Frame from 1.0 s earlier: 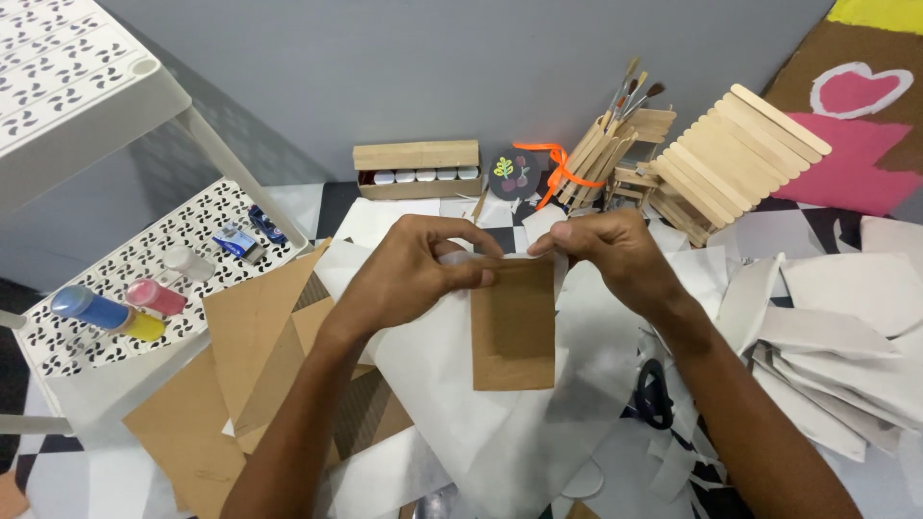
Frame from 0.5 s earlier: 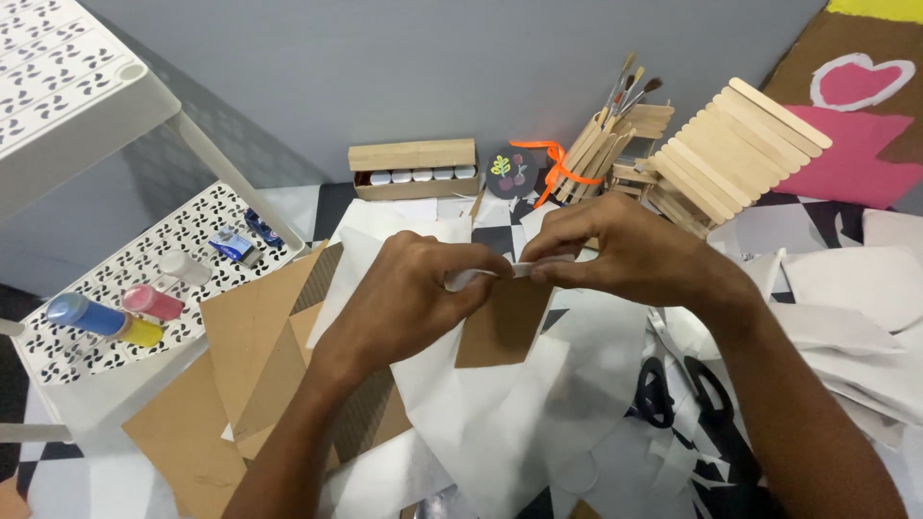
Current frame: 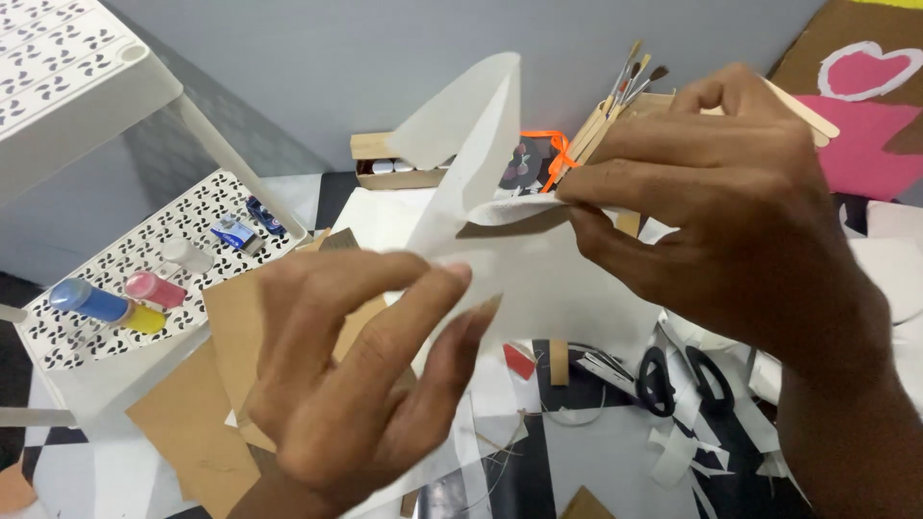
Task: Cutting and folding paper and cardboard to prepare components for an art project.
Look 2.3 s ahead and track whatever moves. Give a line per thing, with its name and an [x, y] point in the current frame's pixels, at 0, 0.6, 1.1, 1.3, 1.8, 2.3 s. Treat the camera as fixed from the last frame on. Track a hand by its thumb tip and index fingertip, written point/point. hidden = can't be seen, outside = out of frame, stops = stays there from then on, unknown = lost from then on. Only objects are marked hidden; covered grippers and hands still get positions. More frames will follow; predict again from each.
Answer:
large white paper sheet: [512, 252] [478, 248] [496, 281] [495, 286] [468, 315] [472, 306]
left hand: [489, 301]/[468, 271] [493, 371]/[514, 382] [463, 346]/[372, 315] [417, 368]/[409, 317] [373, 407]/[297, 389] [358, 403]/[366, 410]
right hand: [573, 176]/[578, 211] [502, 349]/[508, 351] [511, 396]/[520, 386] [508, 393]/[525, 392] [508, 398]/[518, 420] [520, 373]/[539, 393]

